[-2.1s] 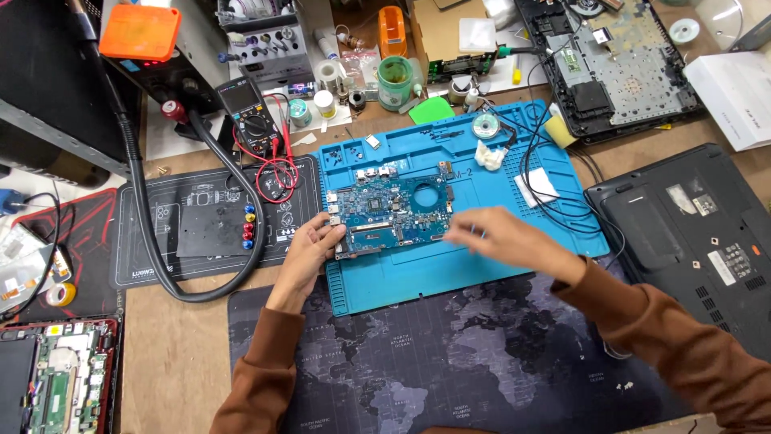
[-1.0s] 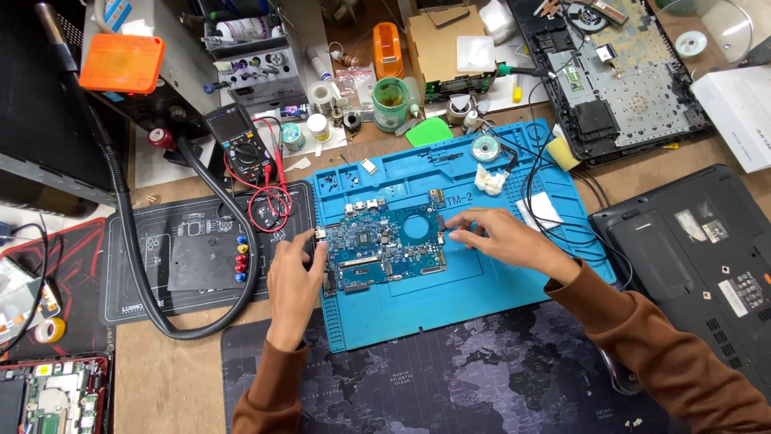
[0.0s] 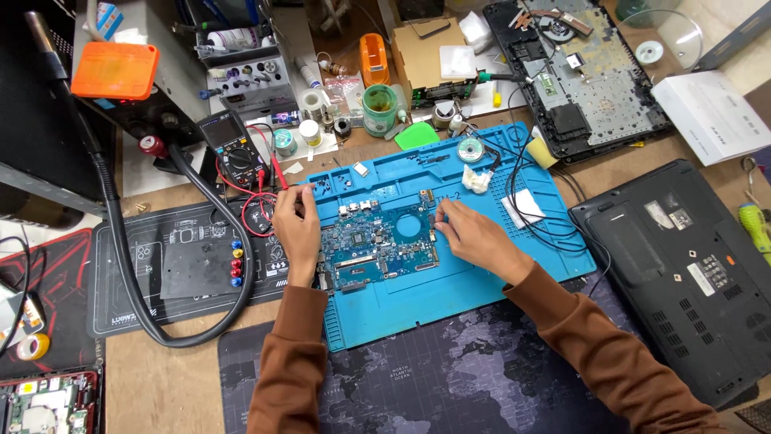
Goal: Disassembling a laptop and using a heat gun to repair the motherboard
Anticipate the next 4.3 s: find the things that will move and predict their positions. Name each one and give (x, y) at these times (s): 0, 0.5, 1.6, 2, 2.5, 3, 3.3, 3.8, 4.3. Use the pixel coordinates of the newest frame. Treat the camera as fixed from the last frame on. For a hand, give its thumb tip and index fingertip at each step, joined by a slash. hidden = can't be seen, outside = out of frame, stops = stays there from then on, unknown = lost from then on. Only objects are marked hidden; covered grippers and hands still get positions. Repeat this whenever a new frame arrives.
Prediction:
small flux bottle with white nozzle: (458, 124) (458, 124) (446, 152) (456, 188) (461, 186) (449, 192) (434, 207) (438, 213) (437, 214)
left hand: (306, 190)/(316, 188) (307, 193)/(314, 191) (321, 194)/(326, 216) (343, 203)/(335, 210) (349, 213)/(343, 207) (338, 205)/(332, 203) stops
right hand: (439, 226)/(439, 223) (431, 215)/(440, 220) (436, 155)/(438, 146) (445, 190)/(445, 187) (450, 188)/(450, 186) (440, 197)/(452, 187) (430, 216)/(428, 199) (431, 217)/(433, 215) (428, 219)/(435, 221)

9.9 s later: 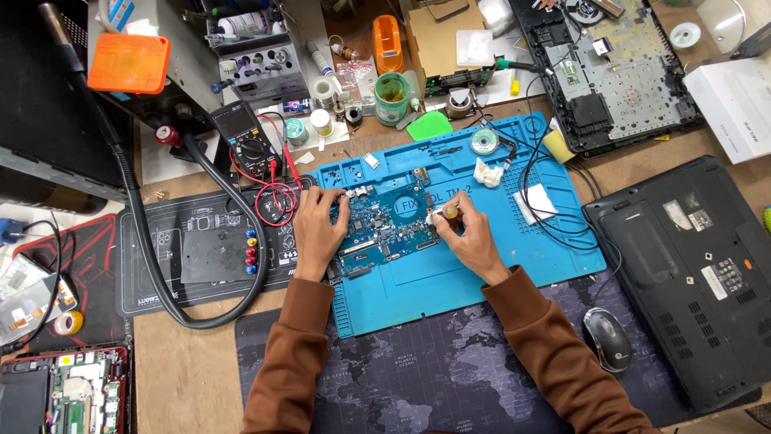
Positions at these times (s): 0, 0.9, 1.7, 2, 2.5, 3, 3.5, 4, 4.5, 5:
small flux bottle with white nozzle: (446, 212) (446, 213) (444, 214) (446, 212) (445, 204) (482, 149) (466, 153) stops
black heat gun with hose: (75, 72) (75, 72) (75, 72) (75, 72) (75, 72) (75, 72) (75, 72) (75, 72) (75, 72) (92, 103)
left hand: (346, 198)/(343, 196) (346, 198)/(344, 196) (346, 198)/(344, 196) (347, 198)/(344, 197) (355, 199)/(356, 198) (389, 200)/(389, 199) (352, 201)/(353, 197) (211, 184)/(203, 182) (132, 156)/(90, 151) (121, 131)/(106, 138)
right hand: (437, 214)/(447, 220) (437, 217)/(447, 222) (435, 218)/(445, 221) (439, 219)/(447, 219) (439, 214)/(441, 194) (470, 156)/(477, 143) (448, 162)/(474, 121) (279, 236)/(270, 215) (244, 223)/(238, 200) (256, 229)/(236, 202)

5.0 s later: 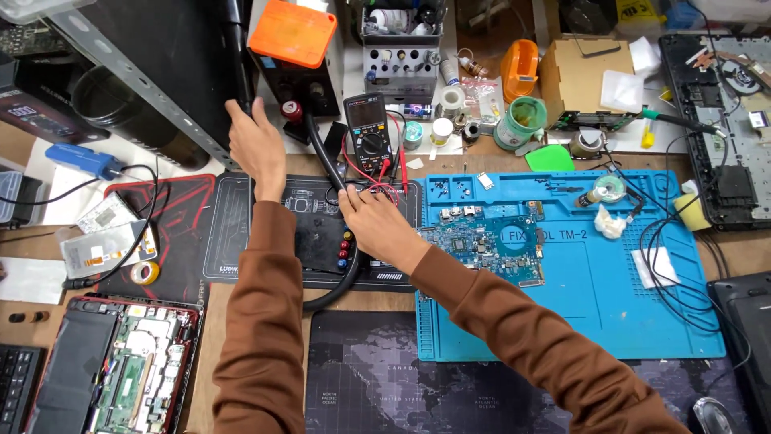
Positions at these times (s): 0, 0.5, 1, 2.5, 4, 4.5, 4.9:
black heat gun with hose: (240, 66) (242, 51) (351, 109) (554, 262) (436, 197) stops
left hand: (255, 98)/(236, 102) (252, 98)/(237, 98) (328, 156)/(299, 150) (541, 273)/(540, 237) (409, 173)/(408, 171) stops
right hand: (353, 225)/(341, 193) (356, 223)/(341, 191) (367, 240)/(351, 226) (504, 273)/(534, 199) (435, 84)/(430, 54) (427, 58)/(426, 62) (438, 60)/(443, 53)

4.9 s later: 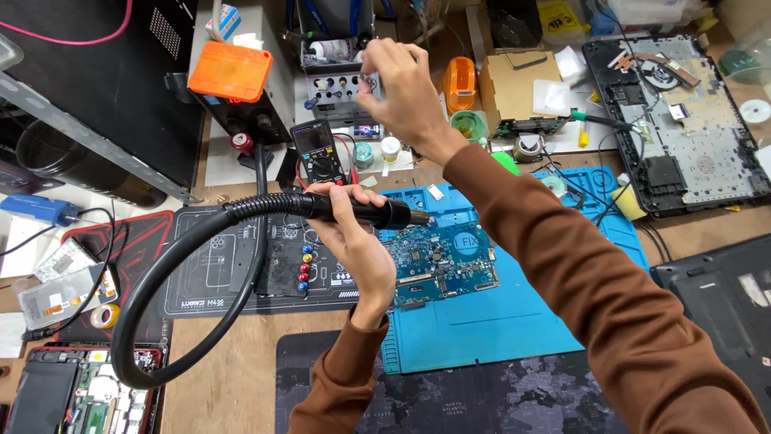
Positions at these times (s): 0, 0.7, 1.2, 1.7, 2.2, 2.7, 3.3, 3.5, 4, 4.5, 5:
blue laptop motherboard: (438, 262) (438, 262) (442, 259) (437, 258) (433, 257) (432, 262) (411, 258) (409, 258) stops
black heat gun with hose: (359, 211) (431, 239) (414, 248) (376, 255) (382, 255) (338, 258) (324, 261) (343, 261) (439, 241) (444, 243) (439, 208)
metal tweezers: (375, 84) (535, 232) (528, 254) (510, 250) (518, 245) (530, 246) (509, 263) (515, 263) (522, 263) (518, 248) (502, 205)
left hand: (336, 194)/(336, 189) (439, 213)/(428, 216) (414, 214)/(403, 217) (372, 226)/(360, 229) (383, 225)/(372, 226) (324, 227)/(311, 230) (306, 230)/(292, 234) (327, 230)/(314, 232) (458, 224)/(452, 226) (478, 228)/(465, 255) (462, 185)/(462, 204)
right hand: (365, 83)/(367, 77) (546, 229)/(529, 220) (502, 248)/(509, 245) (490, 246)/(503, 246) (492, 245)/(508, 242) (494, 242)/(519, 247) (472, 254)/(495, 260) (480, 252)/(500, 258) (514, 245)/(507, 234) (507, 248)/(497, 238) (501, 206)/(499, 198)

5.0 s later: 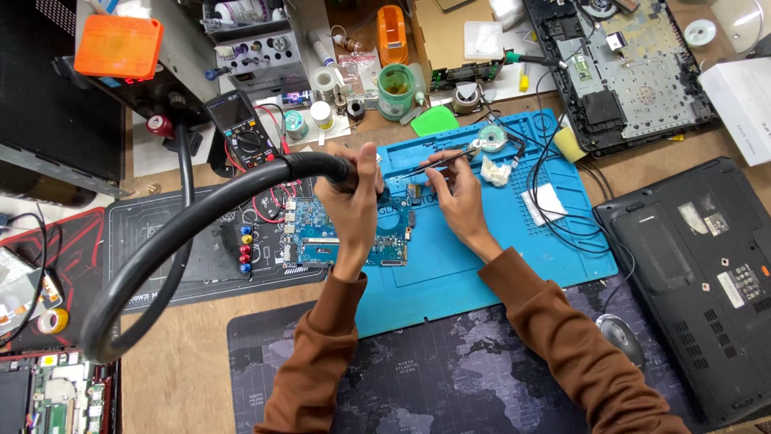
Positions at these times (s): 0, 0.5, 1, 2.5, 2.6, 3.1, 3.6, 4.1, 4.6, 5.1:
black heat gun with hose: (349, 176) (365, 151) (358, 157) (342, 217) (358, 215) (375, 215) (375, 215) (374, 218) (378, 213) (379, 211)
metal tweezers: (434, 165) (437, 162) (436, 163) (457, 221) (456, 226) (442, 245) stops
left hand: (369, 149)/(374, 168) (388, 126)/(384, 147) (382, 132)/(377, 152) (363, 187)/(367, 210) (388, 192)/(387, 214) (411, 201)/(400, 221) (412, 201)/(402, 223) (414, 201)/(403, 226) (420, 200)/(409, 223) (421, 199)/(408, 223)
right hand: (433, 167)/(430, 158) (428, 168)/(425, 160) (427, 169)/(424, 163) (444, 225)/(446, 217) (438, 231)/(440, 223) (426, 247)/(422, 239) stops

